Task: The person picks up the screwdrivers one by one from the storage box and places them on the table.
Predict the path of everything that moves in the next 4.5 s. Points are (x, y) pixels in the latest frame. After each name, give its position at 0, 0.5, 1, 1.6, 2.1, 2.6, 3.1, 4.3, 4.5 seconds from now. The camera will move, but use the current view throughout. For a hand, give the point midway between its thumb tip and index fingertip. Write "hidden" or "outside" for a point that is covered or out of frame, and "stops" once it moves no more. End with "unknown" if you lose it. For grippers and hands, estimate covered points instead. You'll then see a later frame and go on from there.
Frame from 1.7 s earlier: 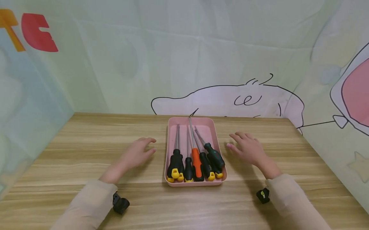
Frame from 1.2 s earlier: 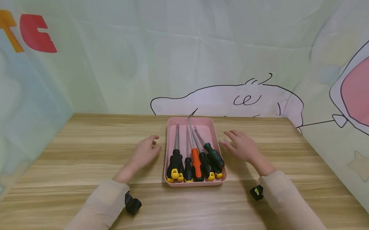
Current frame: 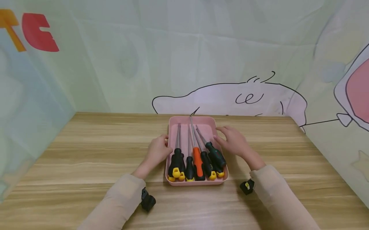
right hand: (207, 132) (201, 133) (190, 136) (179, 141) (172, 145) (169, 148) stops

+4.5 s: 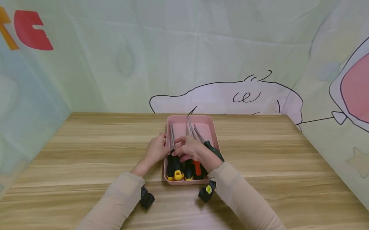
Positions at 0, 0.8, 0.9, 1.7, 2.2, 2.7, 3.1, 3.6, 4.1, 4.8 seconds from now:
large black and yellow screwdriver: (175, 157) (179, 148) (180, 147) (200, 140) (214, 140) (223, 141) (231, 144) (235, 147) (235, 150) (232, 153)
right hand: (166, 147) (170, 140) (171, 138) (190, 131) (204, 131) (214, 133) (221, 135) (225, 139) (226, 144) (222, 146)

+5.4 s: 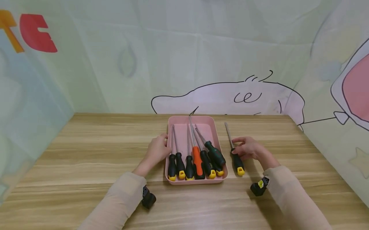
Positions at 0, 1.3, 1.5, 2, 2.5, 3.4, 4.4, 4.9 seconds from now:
right hand: (224, 147) (229, 140) (226, 137) (215, 132) (203, 133) (189, 140) (185, 145) (184, 144)

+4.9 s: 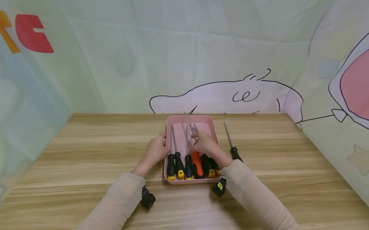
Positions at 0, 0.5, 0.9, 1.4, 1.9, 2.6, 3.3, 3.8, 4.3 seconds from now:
orange-handled screwdriver: (194, 150) (194, 148) (194, 147) (195, 145) (200, 143) (210, 142) (224, 141) (234, 141) (241, 143)
right hand: (183, 143) (184, 139) (184, 139) (187, 137) (191, 135) (201, 134) (214, 133) (223, 134) (230, 136)

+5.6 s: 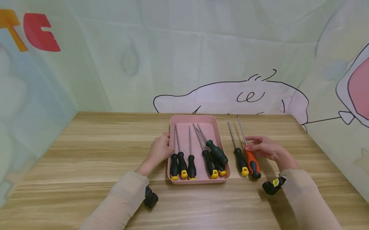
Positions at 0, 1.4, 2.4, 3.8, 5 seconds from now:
right hand: (237, 143) (235, 145) (239, 139) (214, 134) (196, 139)

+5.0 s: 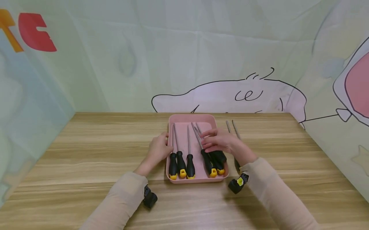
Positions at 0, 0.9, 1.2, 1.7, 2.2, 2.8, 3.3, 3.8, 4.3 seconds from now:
slim black and yellow screwdriver: (190, 157) (190, 157) (190, 157) (190, 157) (190, 156) (189, 156) (189, 154) (191, 151) (195, 148)
right hand: (194, 138) (183, 149) (182, 151) (180, 155) (181, 150) (179, 148) (180, 147) (182, 142) (186, 139)

